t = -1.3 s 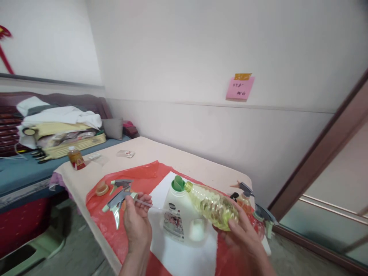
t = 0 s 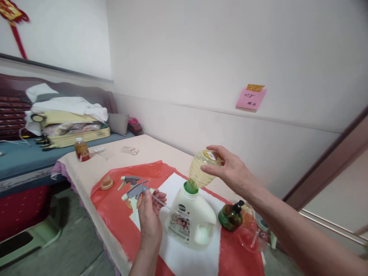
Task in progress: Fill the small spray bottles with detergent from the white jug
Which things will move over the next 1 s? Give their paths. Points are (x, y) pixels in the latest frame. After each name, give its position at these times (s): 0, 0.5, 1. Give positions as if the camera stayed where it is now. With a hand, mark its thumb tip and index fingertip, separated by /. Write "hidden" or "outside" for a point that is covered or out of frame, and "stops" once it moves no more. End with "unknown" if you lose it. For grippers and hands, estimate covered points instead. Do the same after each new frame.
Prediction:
yellow ribbed spray bottle: (204, 169) (222, 189) (220, 228)
right hand: (203, 164)/(205, 150) (234, 187)/(235, 177) (245, 229)/(232, 216)

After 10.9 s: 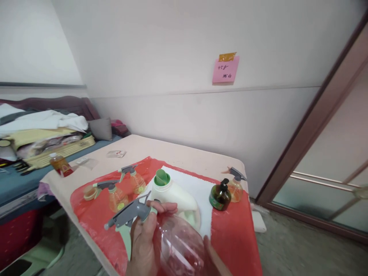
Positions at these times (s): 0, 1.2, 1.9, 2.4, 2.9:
pink transparent spray bottle: (181, 245) (192, 177) (173, 158) (194, 177) (203, 215)
gray trigger spray head of pink bottle: (130, 214) (111, 206) (119, 203) (117, 203) (97, 213)
left hand: (154, 209)/(159, 210) (118, 194)/(130, 197) (118, 194)/(132, 195) (120, 193)/(134, 196) (108, 196)/(125, 196)
right hand: (207, 242)/(182, 229) (193, 181)/(198, 158) (155, 158)/(165, 135) (192, 178)/(202, 161) (221, 217)/(212, 203)

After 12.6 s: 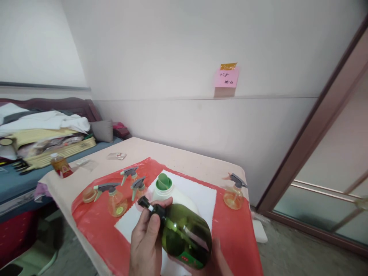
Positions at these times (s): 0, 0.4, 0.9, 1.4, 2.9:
dark green pump bottle: (186, 236) (188, 240) (185, 244) (197, 233) (163, 166)
black pump head: (150, 207) (153, 208) (152, 207) (132, 206) (126, 200)
left hand: (156, 210)/(163, 201) (159, 212)/(165, 206) (161, 211)/(165, 204) (136, 206)/(144, 197) (127, 199)/(138, 192)
right hand: (215, 234)/(185, 225) (214, 238)/(193, 224) (216, 233)/(190, 216) (210, 260)/(208, 214) (162, 167)/(164, 149)

